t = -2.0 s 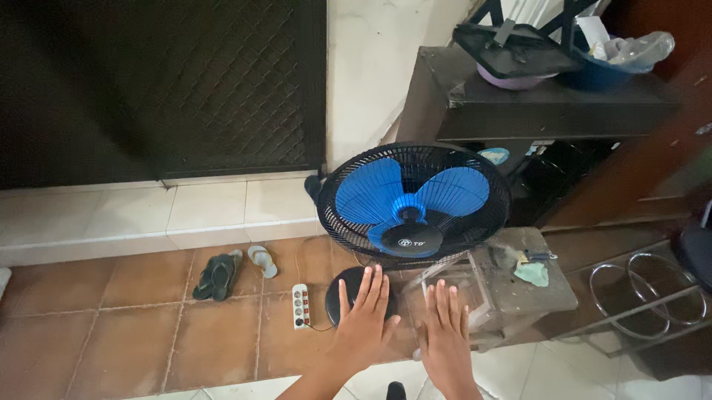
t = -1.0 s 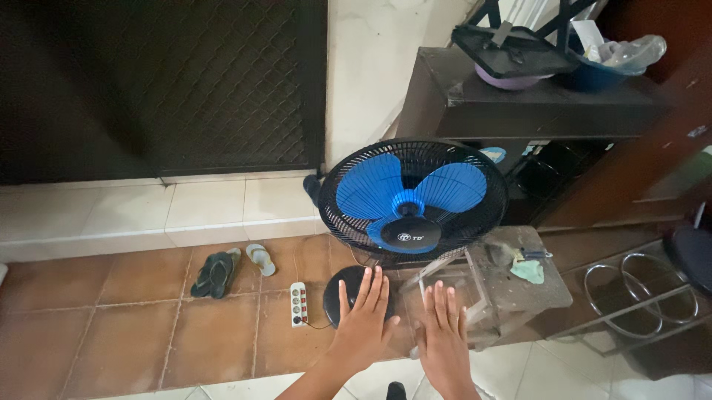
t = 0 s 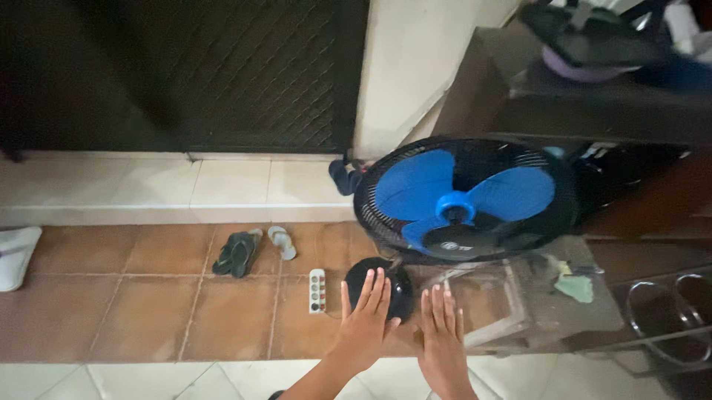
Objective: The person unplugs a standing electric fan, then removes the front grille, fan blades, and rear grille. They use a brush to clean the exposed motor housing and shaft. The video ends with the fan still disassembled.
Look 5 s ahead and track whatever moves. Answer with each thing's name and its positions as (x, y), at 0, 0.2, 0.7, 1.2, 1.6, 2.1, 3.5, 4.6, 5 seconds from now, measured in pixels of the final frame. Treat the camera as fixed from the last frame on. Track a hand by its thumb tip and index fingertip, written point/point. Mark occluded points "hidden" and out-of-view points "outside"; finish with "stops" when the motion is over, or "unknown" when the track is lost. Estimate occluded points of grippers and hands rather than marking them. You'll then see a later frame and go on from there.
black fan plug: (316, 307) (316, 307) (316, 307) hidden hidden hidden (320, 308) (341, 307) (336, 306)
left hand: (398, 318)/(386, 279) (374, 314)/(365, 275) (319, 310)/(317, 294) (318, 316)/(313, 287) (324, 311)/(321, 287) (327, 317)/(325, 298) (328, 336)/(325, 320) (322, 331)/(318, 317) (327, 330)/(324, 309)
right hand: (419, 330)/(429, 292) (393, 326)/(402, 286) (346, 327)/(358, 297) (341, 325)/(344, 299) (343, 319)/(345, 298) (343, 321)/(342, 309) (327, 310)/(328, 309) (353, 314)/(355, 315) (351, 320)/(351, 310)

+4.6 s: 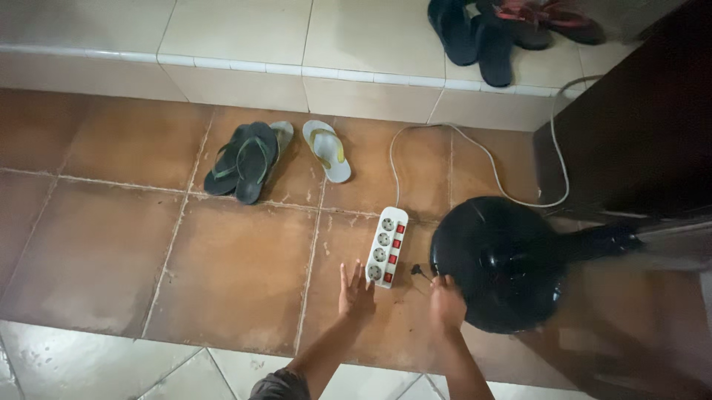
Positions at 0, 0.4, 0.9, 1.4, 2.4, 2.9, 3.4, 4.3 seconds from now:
left hand: (377, 303)/(372, 277) (387, 305)/(385, 269) (409, 286)/(407, 243) (445, 309)/(442, 239) outside unknown
right hand: (434, 284)/(436, 285) (430, 294)/(431, 276) (438, 288)/(462, 259) (472, 312)/(509, 267) outside unknown

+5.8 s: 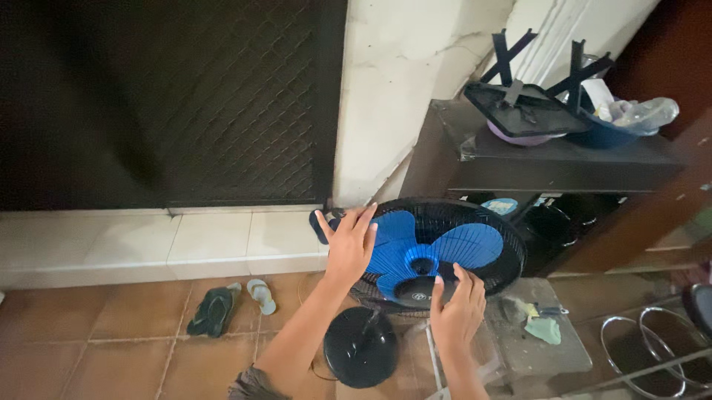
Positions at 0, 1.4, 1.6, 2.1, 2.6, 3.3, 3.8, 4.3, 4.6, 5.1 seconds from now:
black wire front grille: (428, 261) (429, 261) (430, 261) (429, 263) (425, 265) (426, 283) (457, 310) (544, 383) (575, 392) (572, 365)
left hand: (373, 227)/(375, 207) (380, 219)/(381, 214) (381, 221)/(382, 216) (379, 217)/(379, 213) (373, 219)/(378, 206) (376, 257)/(370, 254) (410, 293)/(403, 302) outside/(513, 377) outside outside/(590, 399)
right hand: (440, 279)/(458, 265) (433, 268)/(442, 266) (437, 268)/(446, 264) (435, 269)/(442, 271) (433, 279)/(440, 278) (441, 300)/(450, 300) (476, 334)/(486, 330) outside/(636, 353) outside/(641, 393) outside

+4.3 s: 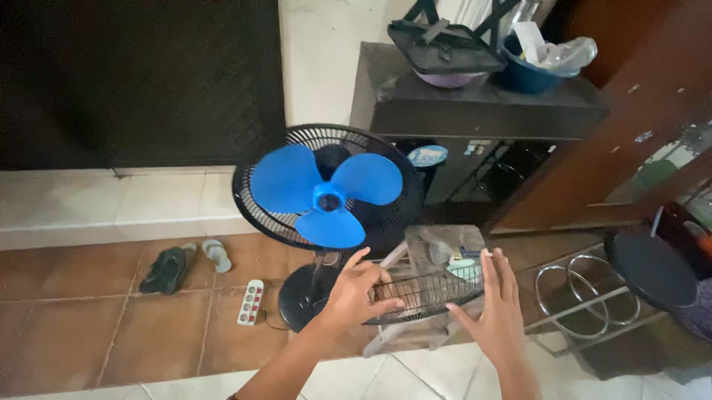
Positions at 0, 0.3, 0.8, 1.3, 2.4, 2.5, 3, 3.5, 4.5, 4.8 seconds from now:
black wire front grille: (428, 296) (465, 306) (473, 284) (476, 255) (456, 248) (451, 246) (440, 240) (439, 237) (440, 230) (440, 231)
left hand: (400, 305)/(385, 285) (445, 335)/(433, 312) (461, 319)/(460, 304) (437, 285)/(448, 281) (435, 300)/(440, 300) (436, 303)/(438, 301) (435, 299)/(434, 296) (436, 296)/(439, 292) (436, 288)/(444, 284) (440, 289)/(446, 282)
right hand: (450, 305)/(488, 254) (491, 334)/(506, 295) (513, 331)/(534, 319) (504, 310)/(521, 301) (491, 299)/(494, 286) (490, 299)/(490, 285) (477, 296)/(480, 286) (479, 294)/(485, 276) (493, 272)/(477, 249) (489, 266)/(483, 259)

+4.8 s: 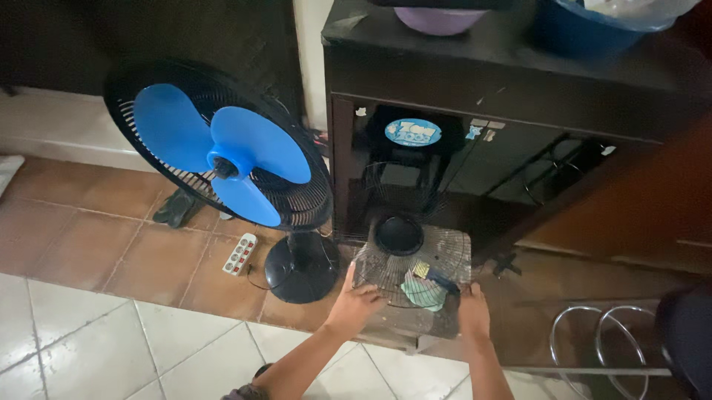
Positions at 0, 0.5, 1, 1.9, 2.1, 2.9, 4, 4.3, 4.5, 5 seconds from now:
black wire front grille: (399, 236) (407, 243) (397, 241) (394, 250) stops
dark-handled paintbrush: (434, 277) (434, 297) (452, 302) stops
left hand: (372, 305)/(384, 300) (379, 310)/(392, 305) (374, 312)/(390, 304) (381, 318)/(395, 305) (380, 323)/(397, 306) (358, 306)/(353, 267) (241, 266)/(234, 225) (225, 253)/(224, 212) (217, 245)/(208, 207) (209, 209)/(208, 173)
right hand: (465, 294)/(463, 283) (449, 324)/(458, 314) (456, 334)/(467, 331) (457, 329)/(470, 324) (461, 330)/(478, 314) (393, 315)/(416, 287) (269, 278)/(287, 252) (254, 264)/(266, 238) (254, 255)/(267, 225) (222, 202)/(232, 181)

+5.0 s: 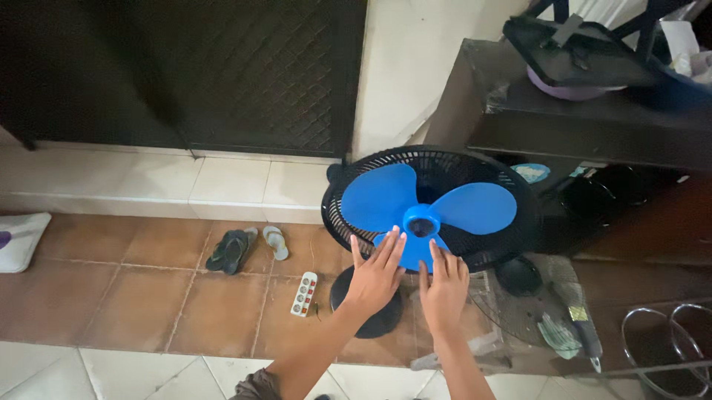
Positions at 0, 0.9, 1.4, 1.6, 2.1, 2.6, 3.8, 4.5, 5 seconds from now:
left hand: (401, 270)/(401, 236) (369, 194)/(371, 163) (381, 221)/(378, 188) (382, 222)/(376, 191) (379, 208)/(381, 192) (374, 210)/(375, 196) (375, 215)/(375, 195) (376, 217)/(376, 194) (374, 229)/(371, 199)
right hand: (421, 263)/(433, 243) (412, 231)/(431, 233) (411, 238)/(428, 233) (412, 238)/(429, 234) (415, 239)/(432, 237) (421, 235)/(436, 246) (418, 238)/(432, 244) (413, 234)/(429, 222) (415, 243)/(432, 230)

